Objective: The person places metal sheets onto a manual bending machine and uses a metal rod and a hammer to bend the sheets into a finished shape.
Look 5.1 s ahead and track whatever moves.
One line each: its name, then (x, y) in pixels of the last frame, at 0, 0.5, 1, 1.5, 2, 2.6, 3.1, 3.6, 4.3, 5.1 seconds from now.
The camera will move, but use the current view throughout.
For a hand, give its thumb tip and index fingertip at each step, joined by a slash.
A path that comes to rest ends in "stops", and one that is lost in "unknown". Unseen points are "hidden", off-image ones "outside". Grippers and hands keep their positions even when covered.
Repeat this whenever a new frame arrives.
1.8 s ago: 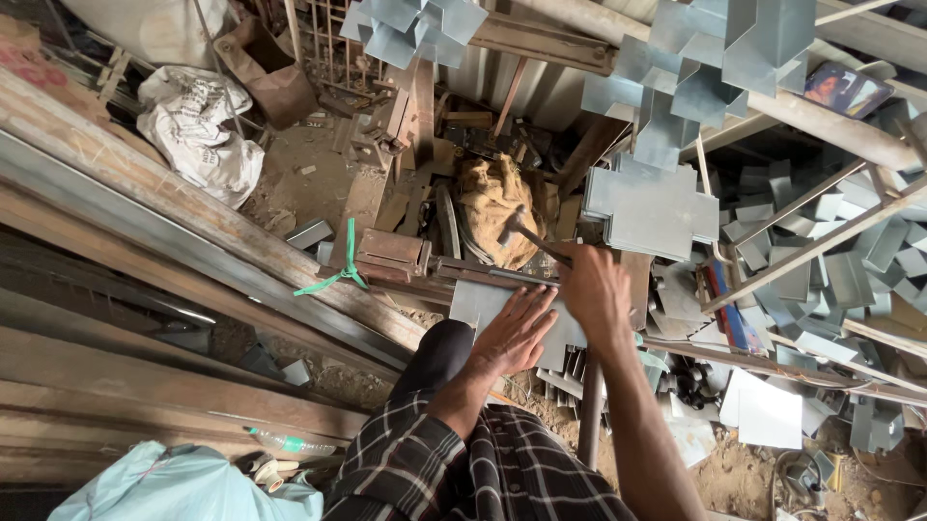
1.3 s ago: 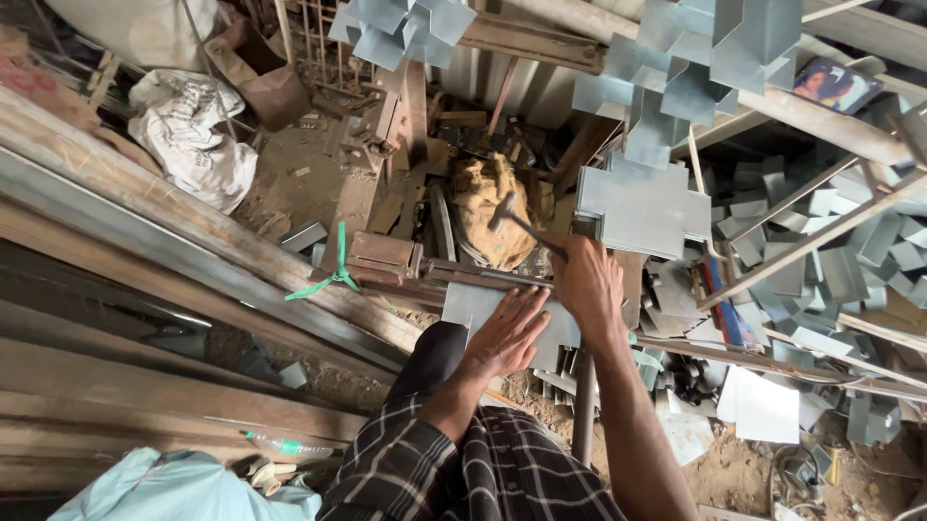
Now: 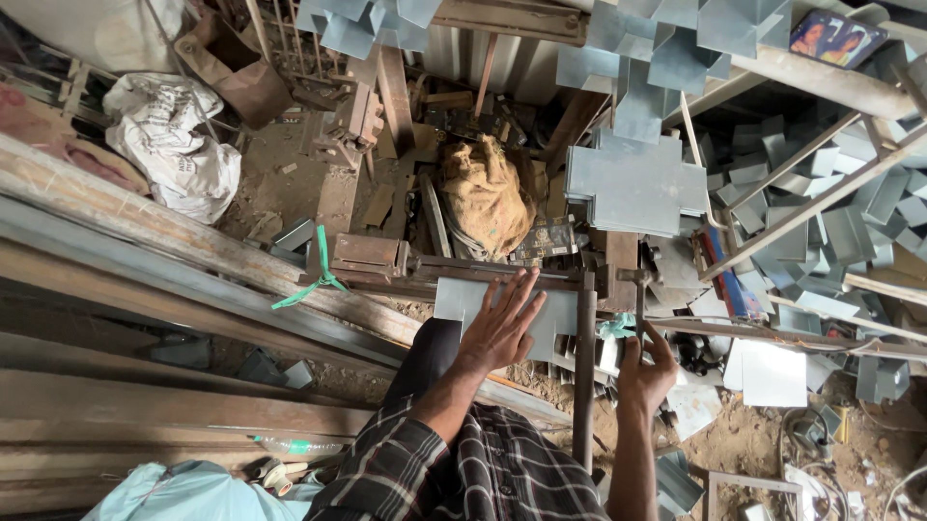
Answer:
notched metal sheet: (505, 320) (507, 315) (507, 317) (509, 317) (513, 314) (507, 296) (510, 303) (506, 310) (514, 315) (526, 271)
rusty pipe lever of the bending machine: (584, 375) (584, 375) (584, 375) (584, 375) (584, 375) (584, 375) (584, 375) (584, 375) (591, 400) (671, 264)
left hand: (526, 332)/(541, 292) (528, 329)/(542, 289) (529, 332)/(540, 294) (528, 335)/(536, 300) (527, 319)/(531, 298) (514, 311)/(518, 292) (512, 314)/(517, 295) (522, 318)/(524, 292) (525, 318)/(539, 284) (566, 290)/(577, 248)
right hand: (634, 339)/(644, 323) (627, 330)/(636, 316) (618, 323)/(631, 310) (576, 344)/(579, 328) (535, 298)/(534, 295) (526, 289)/(526, 287) (530, 305)/(531, 294) (538, 305)/(531, 295) (612, 424)/(586, 425) (625, 295)/(649, 270)

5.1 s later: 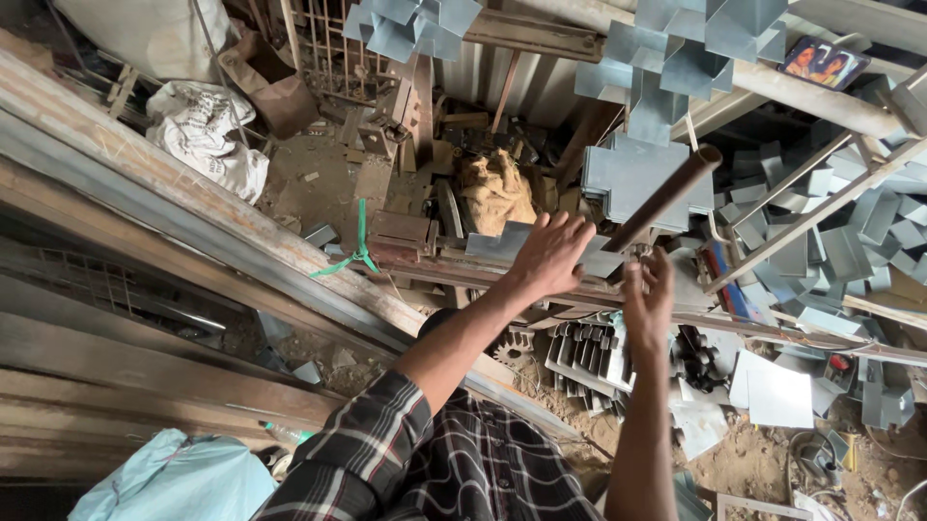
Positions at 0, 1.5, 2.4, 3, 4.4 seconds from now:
notched metal sheet: (539, 249) (540, 312) (564, 332) (549, 327) (535, 303)
left hand: (576, 267)/(586, 226) (522, 323)/(502, 299) (459, 317)/(456, 294) (485, 320)/(487, 315) (472, 291)/(476, 284)
right hand: (631, 263)/(652, 244) (654, 348)/(618, 318) (584, 359)/(591, 348) (568, 352)/(555, 345) (555, 314)/(538, 317)

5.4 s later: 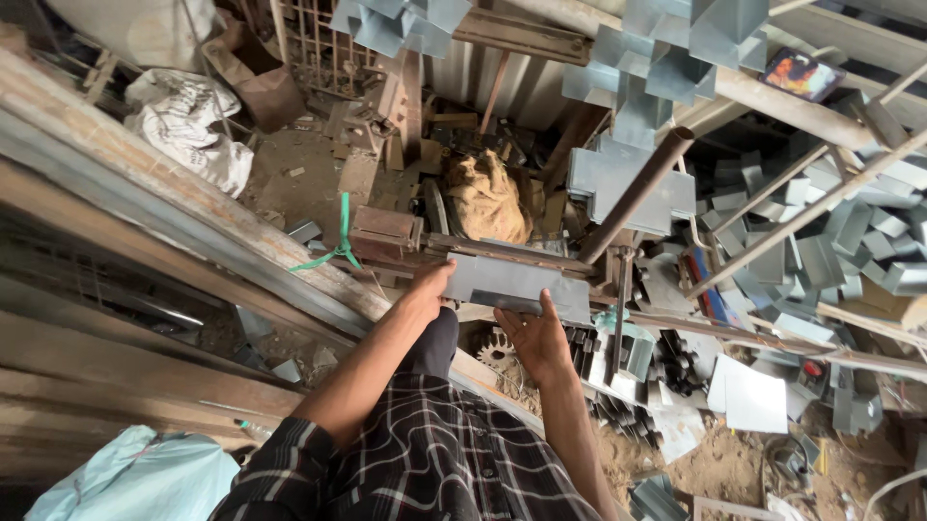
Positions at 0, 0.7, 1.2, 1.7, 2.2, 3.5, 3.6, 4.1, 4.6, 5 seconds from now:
left hand: (457, 260)/(458, 262) (458, 257)/(456, 259) (477, 277)/(465, 248) (481, 279)/(497, 255) (488, 276)/(489, 270) (482, 276)/(490, 259) (483, 281)/(490, 252) (493, 290)/(488, 284) (496, 291)/(492, 289) (493, 282)/(494, 279)
right hand: (547, 290)/(521, 291) (596, 325)/(584, 323) (559, 326)/(596, 303) (527, 321)/(547, 257) (541, 313)/(535, 269) (522, 316)/(528, 278) (536, 318)/(529, 281) (540, 318)/(530, 280) (550, 310)/(532, 278) (545, 311)/(533, 278)

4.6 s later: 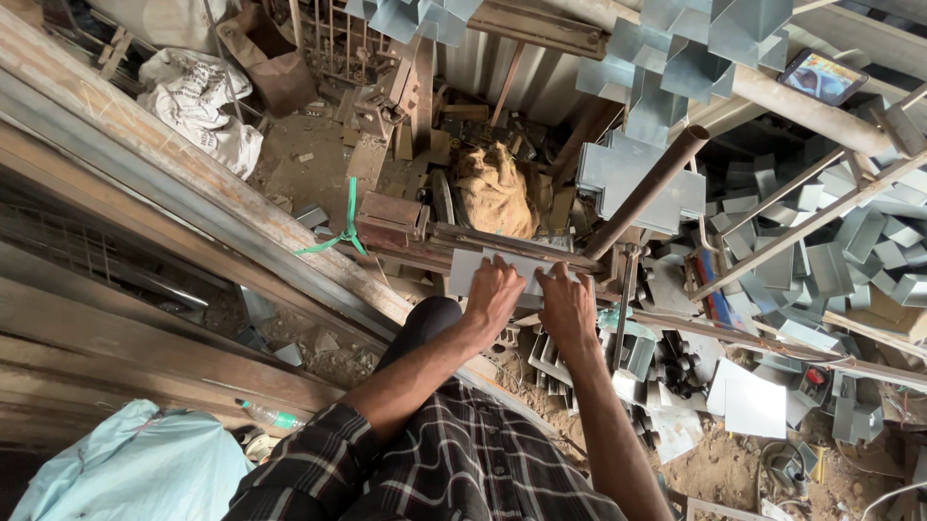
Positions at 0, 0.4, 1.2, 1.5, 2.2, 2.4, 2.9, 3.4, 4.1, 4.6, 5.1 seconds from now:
rusty pipe lever of the bending machine: (646, 194) (646, 194) (646, 194) (646, 194) (646, 194) (648, 205) (651, 225) (645, 255) (650, 267) (640, 261) (640, 261)
left hand: (502, 284)/(497, 281) (499, 275)/(500, 271) (501, 276)/(497, 280) (501, 277)/(496, 277) (494, 273)/(499, 255) (495, 274)/(502, 254) (494, 280)/(508, 256) (488, 275)/(505, 257) (505, 297)/(508, 264) (517, 304)/(506, 261) (507, 291)/(508, 256)
right hand: (556, 304)/(538, 271) (551, 305)/(540, 272) (556, 297)/(542, 274) (557, 298)/(541, 274) (678, 199)/(751, 165) (663, 210)/(712, 166) (674, 235)/(706, 202) (661, 279)/(691, 263) (736, 215)/(713, 218) (642, 219)/(649, 256) (645, 215)/(653, 254)

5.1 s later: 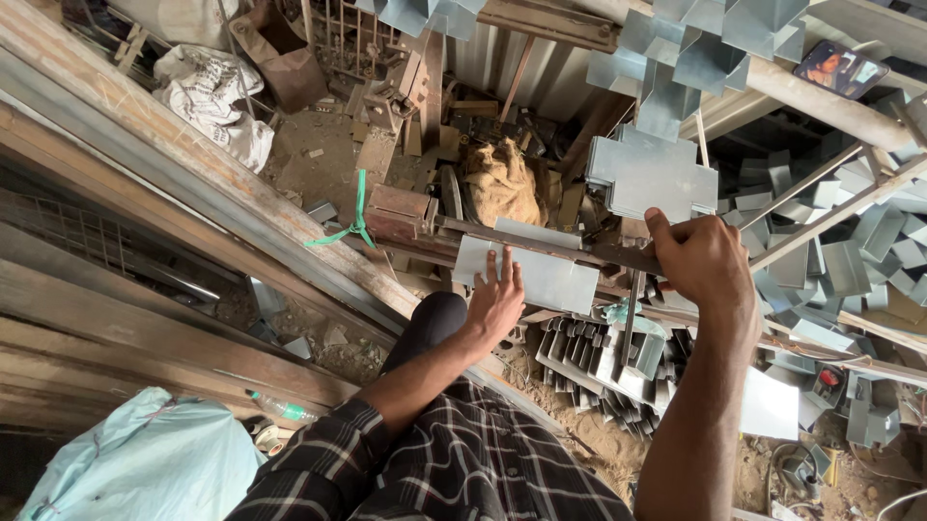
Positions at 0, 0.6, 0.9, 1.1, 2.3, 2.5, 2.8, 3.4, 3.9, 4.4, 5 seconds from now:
left hand: (513, 290)/(514, 256) (493, 281)/(510, 259) (494, 277)/(512, 259) stops
right hand: (652, 214)/(660, 254) (652, 209)/(657, 248) (652, 206)/(656, 244) (654, 203)/(656, 242) (653, 199)/(656, 240) (653, 200)/(655, 240) (654, 201)/(656, 242) (652, 205)/(656, 245) (653, 200)/(656, 243) stops

